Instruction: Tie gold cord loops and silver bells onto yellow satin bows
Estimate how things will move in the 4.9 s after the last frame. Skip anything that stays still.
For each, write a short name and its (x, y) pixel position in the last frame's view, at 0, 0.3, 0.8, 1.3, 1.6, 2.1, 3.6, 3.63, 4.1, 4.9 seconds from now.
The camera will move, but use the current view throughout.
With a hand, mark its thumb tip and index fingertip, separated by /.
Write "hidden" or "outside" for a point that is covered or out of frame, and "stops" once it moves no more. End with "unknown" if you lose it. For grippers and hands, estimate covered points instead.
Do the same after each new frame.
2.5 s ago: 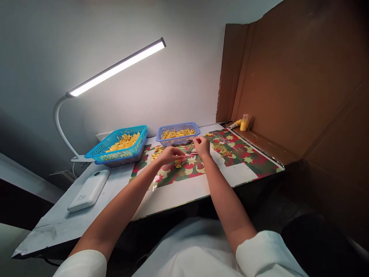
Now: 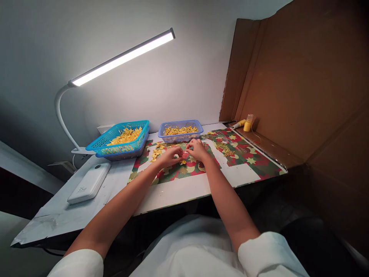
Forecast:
left hand: (183, 158)/(181, 157) (181, 157)/(182, 156) (178, 159)/(179, 158) (179, 159)/(181, 158) (178, 159)/(180, 159) (183, 163)/(185, 163) (188, 165)/(187, 156) (188, 165)/(187, 156) (188, 165)/(187, 156) (172, 149)/(172, 149)
right hand: (187, 149)/(186, 151) (187, 148)/(187, 150) (189, 148)/(187, 150) (187, 148)/(186, 150) (189, 147)/(188, 150) (188, 138)/(187, 137) (192, 159)/(194, 163) (192, 159)/(194, 163) (192, 159)/(194, 164) (201, 152)/(202, 151)

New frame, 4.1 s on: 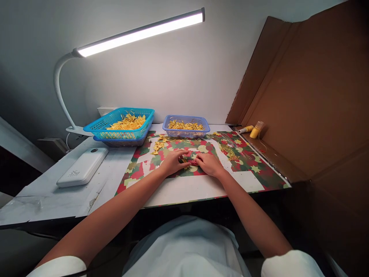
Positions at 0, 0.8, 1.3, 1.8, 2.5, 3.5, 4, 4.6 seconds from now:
yellow satin bow: (186, 165) (184, 160) (182, 152) (182, 149) stops
left hand: (191, 164)/(191, 154) (176, 145)/(176, 144) (181, 150)/(175, 157) (184, 152)/(179, 156) (182, 151)/(180, 153) stops
right hand: (196, 158)/(196, 164) (205, 152)/(206, 151) (183, 149)/(181, 151) (183, 146)/(184, 148) (185, 151)/(186, 152) (187, 151)/(188, 157) (185, 150)/(186, 155) (185, 150)/(185, 154)

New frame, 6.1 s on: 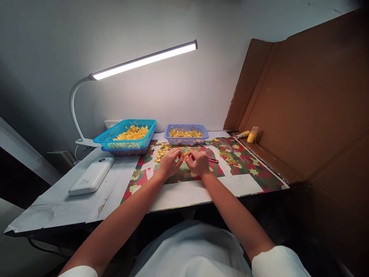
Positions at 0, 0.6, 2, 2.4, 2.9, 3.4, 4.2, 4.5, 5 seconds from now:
yellow satin bow: (185, 156) (185, 158) (186, 159) (187, 169) (183, 185) (184, 185) (183, 187) (184, 184) (185, 174)
left hand: (183, 156)/(182, 159) (184, 159)/(182, 161) (185, 158)/(180, 164) (184, 167)/(181, 176) (179, 178)/(184, 189) (180, 183)/(180, 194) (181, 181)/(179, 193) (181, 182)/(179, 192) (182, 174)/(181, 181)
right hand: (187, 157)/(188, 159) (187, 159)/(188, 163) (189, 159)/(192, 164) (190, 169)/(193, 176) (190, 177)/(191, 190) (192, 181)/(191, 191) (188, 184)/(188, 186) (187, 184)/(188, 185) (186, 174)/(188, 177)

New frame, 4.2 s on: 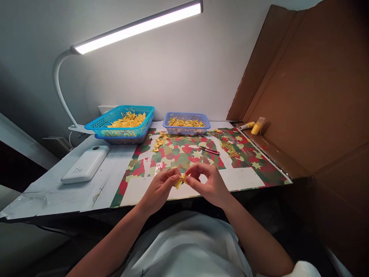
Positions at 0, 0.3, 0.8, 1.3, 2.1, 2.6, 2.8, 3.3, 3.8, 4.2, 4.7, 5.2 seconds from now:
yellow satin bow: (181, 180) (182, 178) (183, 166) (186, 160) (188, 149) (195, 124) hidden hidden hidden hidden hidden hidden
left hand: (179, 174)/(176, 186) (179, 175)/(176, 186) (180, 166)/(179, 174) (181, 163)/(181, 167) (164, 146)/(166, 142) (160, 148)/(160, 146) (160, 147)/(157, 145) (161, 146)/(158, 146) (166, 140)/(168, 145) (164, 140)/(163, 142) (159, 146)/(158, 149) (162, 145)/(158, 148)
right hand: (186, 178)/(186, 179) (186, 177)/(186, 179) (184, 167)/(187, 169) (186, 163)/(188, 164) (191, 147)/(190, 152) (192, 122)/(194, 121) (188, 134)/(187, 134) (193, 125)/(191, 123) (172, 142)/(171, 140) (187, 134)/(187, 135) (186, 149)/(187, 149) (166, 139)/(167, 136)

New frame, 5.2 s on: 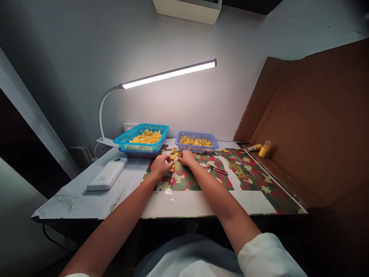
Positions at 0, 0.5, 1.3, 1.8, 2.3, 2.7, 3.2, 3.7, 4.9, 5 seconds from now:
thin gold cord: (178, 158) (184, 159) (185, 164) (184, 163) (188, 165) (188, 163) (191, 161) (189, 159) (187, 164) (186, 164)
left hand: (174, 161)/(170, 163) (181, 161)/(179, 160) (187, 169)/(184, 172) (183, 159)/(185, 160) (190, 167)/(188, 166) (188, 165)/(187, 162) (190, 168)/(191, 164) (183, 156)/(185, 161) (187, 162)/(187, 165) (186, 161)/(187, 163)
right hand: (177, 155)/(178, 153) (184, 158)/(185, 163) (183, 164)/(184, 168) (185, 163)/(187, 168) (187, 164)/(189, 169) (187, 164)/(189, 169) (193, 158)/(193, 162) (193, 159)/(194, 163) (187, 166)/(189, 168) (186, 166)/(189, 168)

